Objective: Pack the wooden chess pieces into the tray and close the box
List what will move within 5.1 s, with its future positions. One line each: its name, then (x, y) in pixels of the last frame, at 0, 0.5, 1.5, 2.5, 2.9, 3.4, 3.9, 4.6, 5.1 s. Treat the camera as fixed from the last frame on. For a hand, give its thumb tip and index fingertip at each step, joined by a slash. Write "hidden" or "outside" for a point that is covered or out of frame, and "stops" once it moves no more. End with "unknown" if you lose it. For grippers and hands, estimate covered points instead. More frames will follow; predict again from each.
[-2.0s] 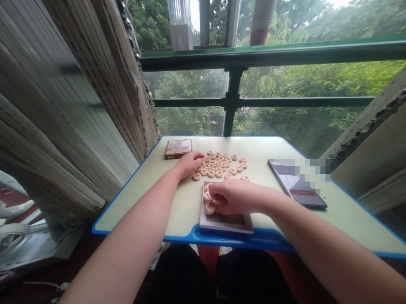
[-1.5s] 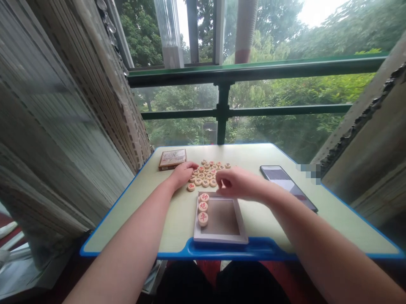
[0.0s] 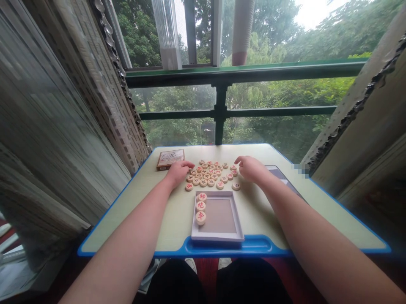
round wooden chess piece with red horse character: (230, 177) (230, 177) (230, 175) (214, 201) (215, 204) (215, 216) (208, 222) (203, 225) (202, 224)
left hand: (187, 170)/(195, 166) (188, 173)/(197, 169) (195, 170)/(197, 169) (197, 184)/(195, 188) (194, 189)/(196, 190) (195, 188)/(194, 191) (195, 187)/(192, 191) (197, 182)/(190, 186) (196, 181)/(189, 186)
right hand: (242, 168)/(235, 164) (236, 169)/(230, 169) (231, 178)/(228, 175) (217, 203)/(215, 201) (222, 208)/(213, 204) (225, 214)/(217, 211) (216, 222)/(216, 213) (211, 224)/(217, 213) (209, 224)/(216, 213)

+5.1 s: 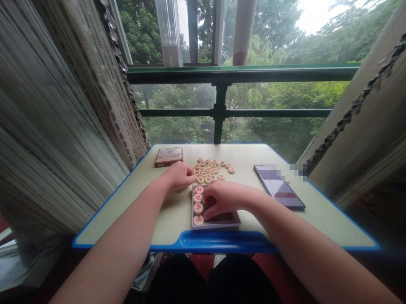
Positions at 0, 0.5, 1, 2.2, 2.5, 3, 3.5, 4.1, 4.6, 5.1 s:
right hand: (205, 219)/(212, 208) (205, 221)/(212, 210) (203, 222)/(211, 208) (199, 209)/(213, 202) (207, 192)/(210, 194) (209, 193)/(207, 195) (203, 191)/(197, 189) (205, 195)/(198, 197) (206, 195)/(198, 197) (204, 198)/(198, 197)

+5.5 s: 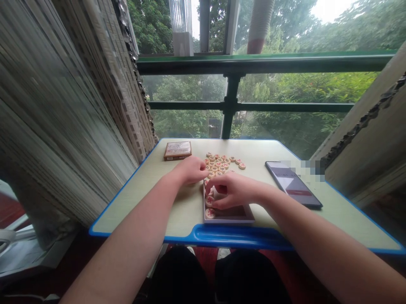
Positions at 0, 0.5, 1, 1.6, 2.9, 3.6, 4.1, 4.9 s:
left hand: (206, 172)/(200, 177) (205, 172)/(199, 176) (205, 173)/(200, 177) (208, 174)/(202, 178) (204, 165)/(200, 171) (199, 158)/(197, 164) (200, 160)/(198, 165) (216, 164)/(211, 165)
right hand: (216, 203)/(210, 198) (214, 205)/(211, 201) (224, 177)/(219, 175) (240, 160)/(238, 161) (233, 162)/(231, 162) (228, 177)/(228, 177) (233, 173)/(234, 175) (224, 168)/(218, 161)

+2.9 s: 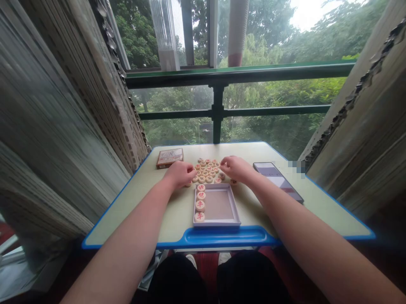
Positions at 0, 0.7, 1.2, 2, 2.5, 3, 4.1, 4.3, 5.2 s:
left hand: (194, 171)/(191, 176) (189, 164)/(188, 169) (190, 165)/(189, 171) (204, 169)/(200, 170) (206, 169)/(204, 173) (204, 169)/(202, 172) (197, 184)/(198, 187) (196, 182)/(197, 183) (196, 181)/(196, 184)
right hand: (221, 165)/(221, 166) (217, 180)/(218, 181) (222, 176)/(223, 178) (212, 171)/(206, 166) (208, 174)/(202, 170) (206, 175)/(202, 170) (210, 185)/(210, 184) (209, 184)/(206, 183) (206, 211)/(199, 210)

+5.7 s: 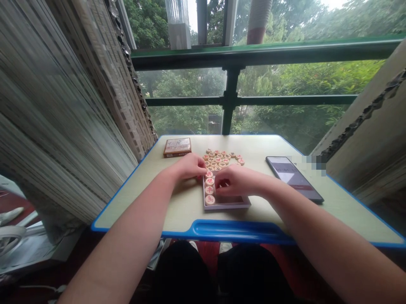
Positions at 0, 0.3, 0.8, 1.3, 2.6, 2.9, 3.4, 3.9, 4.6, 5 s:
left hand: (205, 173)/(205, 175) (205, 173)/(205, 175) (205, 173)/(206, 175) (206, 173)/(206, 176) (204, 172)/(206, 176) (204, 172)/(206, 175) (204, 172)/(206, 175) (205, 172)/(206, 176) (206, 174)/(207, 176) (204, 164)/(206, 166)
right hand: (221, 190)/(218, 192) (217, 191)/(215, 192) (219, 182)/(217, 182) (213, 184)/(209, 181) (213, 175)/(210, 175) (215, 174)/(210, 174) (215, 175)/(211, 174) (213, 176)/(210, 174) (225, 174)/(222, 175) (233, 156)/(230, 155)

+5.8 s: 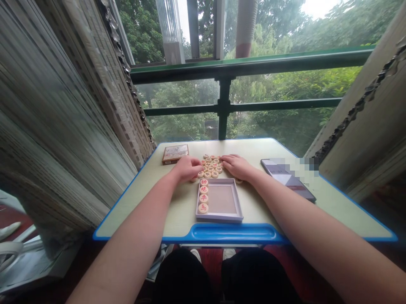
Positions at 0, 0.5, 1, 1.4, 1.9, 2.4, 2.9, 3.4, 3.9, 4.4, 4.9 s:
round wooden chess piece with red character: hidden hidden hidden (225, 165) (217, 184) (216, 193) (214, 193) (213, 191) (212, 189) stops
right hand: (223, 161)/(219, 158) (225, 159)/(222, 161) (225, 161)/(224, 162) (226, 158)/(224, 156) (218, 188)/(215, 186) (220, 195)/(220, 189) (217, 197)/(221, 191) (216, 195)/(219, 190) (215, 190)/(217, 188) (215, 189)/(215, 187) (215, 187)/(214, 185)

